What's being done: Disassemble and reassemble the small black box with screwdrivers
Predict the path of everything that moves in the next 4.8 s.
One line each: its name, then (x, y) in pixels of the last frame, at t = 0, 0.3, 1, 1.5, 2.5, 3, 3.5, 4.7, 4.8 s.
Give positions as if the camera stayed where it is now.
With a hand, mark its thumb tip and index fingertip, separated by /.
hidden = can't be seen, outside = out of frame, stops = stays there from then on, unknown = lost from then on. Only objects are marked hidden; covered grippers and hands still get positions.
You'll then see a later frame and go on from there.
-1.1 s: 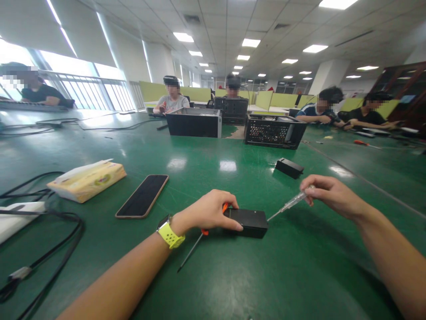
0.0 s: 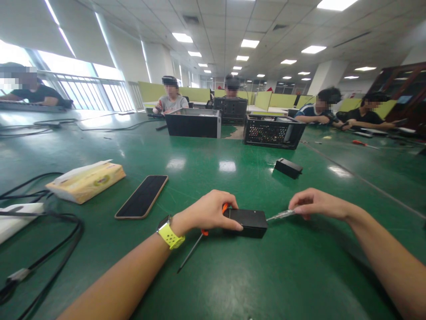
clear-handled tester screwdriver: (286, 214) (281, 218) (272, 220) (273, 219) (268, 215) stops
left hand: (243, 231)/(236, 215) (243, 230)/(235, 214) (244, 228)/(238, 211) (244, 230)/(238, 212) (244, 224)/(236, 210) (244, 222)/(237, 210) (240, 229)/(234, 210) (233, 227)/(227, 211) (233, 227)/(227, 210)
right hand: (296, 212)/(291, 213) (293, 218)/(288, 220) (287, 226)/(282, 228) (282, 215)/(282, 222) (271, 216)/(266, 221) (270, 212)/(268, 223) (263, 216)/(268, 222) (272, 214)/(277, 224) (272, 214)/(276, 223)

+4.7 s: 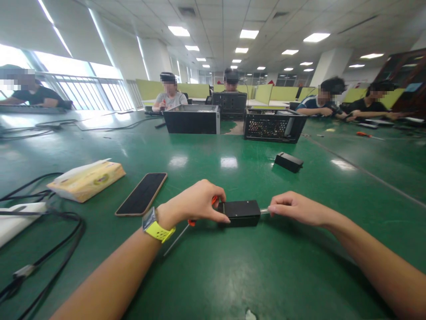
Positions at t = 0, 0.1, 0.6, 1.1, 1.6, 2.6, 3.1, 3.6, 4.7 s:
small black box: (240, 213) (240, 213) (237, 213) (237, 211) (235, 214) (362, 173) (359, 178) stops
small black box: (289, 162) (289, 162) (289, 162) (289, 162) (289, 162) (289, 162) (289, 162) (266, 173) (236, 212)
clear-handled tester screwdriver: (263, 212) (263, 211) (260, 212) (260, 212) (271, 190) (267, 188) stops
orange and black screwdriver: (192, 222) (192, 222) (192, 222) (192, 222) (192, 222) (192, 222) (192, 222) (180, 210) (236, 178)
left hand: (229, 223)/(223, 207) (228, 223)/(222, 206) (227, 223)/(219, 207) (226, 221)/(217, 205) (226, 222)/(219, 205) (218, 189)/(209, 191) (219, 191)/(208, 195) (213, 178)/(203, 186) (231, 162)/(227, 157)
right hand: (268, 209)/(274, 219) (268, 209)/(273, 218) (266, 210)/(269, 218) (267, 209)/(270, 218) (276, 191)/(278, 194) (354, 167)/(362, 163) (294, 162)/(308, 157) (277, 177)/(276, 170) (259, 194)/(254, 201)

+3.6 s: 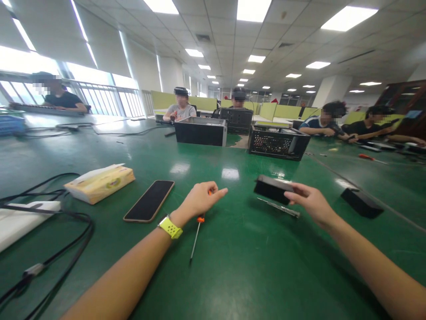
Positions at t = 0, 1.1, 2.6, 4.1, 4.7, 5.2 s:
small black box: (274, 189) (246, 226) stops
orange and black screwdriver: (201, 219) (260, 197) (264, 190) (265, 196) (263, 195) (262, 196)
left hand: (225, 191)/(215, 198) (247, 179)/(242, 174) (261, 178)/(266, 163) (274, 178)/(273, 167) (266, 178)/(270, 167) (267, 177)/(269, 169)
right hand: (284, 194)/(283, 188) (269, 210)/(263, 216) (259, 231)/(254, 217) stops

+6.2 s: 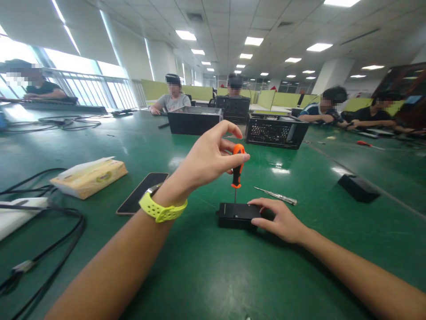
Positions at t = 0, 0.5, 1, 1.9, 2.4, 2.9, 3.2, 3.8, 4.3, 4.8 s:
left hand: (250, 158)/(242, 141) (251, 161)/(245, 148) (252, 162)/(247, 149) (250, 162)/(246, 149) (255, 165)/(249, 155) (241, 161)/(245, 157) (244, 163)/(246, 159) (244, 162)/(246, 159) (253, 166)/(251, 160) (247, 165)/(257, 153)

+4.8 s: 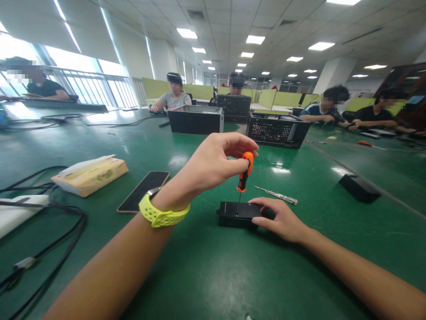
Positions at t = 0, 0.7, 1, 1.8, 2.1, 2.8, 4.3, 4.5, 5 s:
clear-handled tester screwdriver: (277, 195) (277, 195) (277, 195) (277, 195) (277, 195) (277, 195) (277, 195) (280, 194) (296, 192)
orange and black screwdriver: (241, 188) (242, 188) (243, 186) (241, 187) (243, 180) (243, 180) hidden hidden hidden
left hand: (249, 165)/(259, 152) (255, 163)/(254, 151) (248, 162)/(259, 154) (250, 165)/(260, 156) (253, 165)/(265, 160) (254, 164)/(272, 157) (239, 223)/(233, 204) stops
right hand: (253, 220)/(249, 206) (253, 221)/(249, 206) (253, 220)/(249, 206) (253, 221)/(248, 206) (252, 221)/(248, 206) (253, 220)/(248, 206) (275, 195)/(274, 187) (285, 198)/(290, 198) (299, 187)/(299, 186)

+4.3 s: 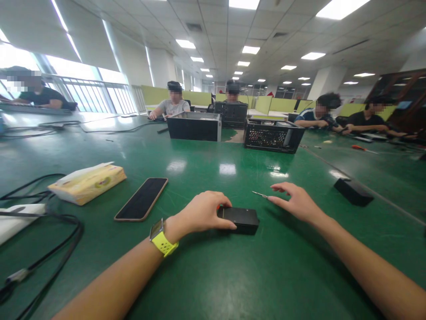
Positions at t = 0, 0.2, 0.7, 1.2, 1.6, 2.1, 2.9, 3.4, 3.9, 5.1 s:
clear-handled tester screwdriver: (270, 198) (274, 200) (286, 199) (279, 200) (280, 202) (282, 204) (281, 204) (278, 213) (267, 220) (269, 200)
right hand: (271, 200)/(270, 192) (281, 203)/(286, 203) (293, 193)/(293, 191) (287, 193)/(287, 194) (287, 195)/(292, 198) (289, 195)/(294, 200) (288, 197)/(294, 202) (282, 210)/(287, 214) (275, 223)/(282, 225) (276, 205)/(279, 210)

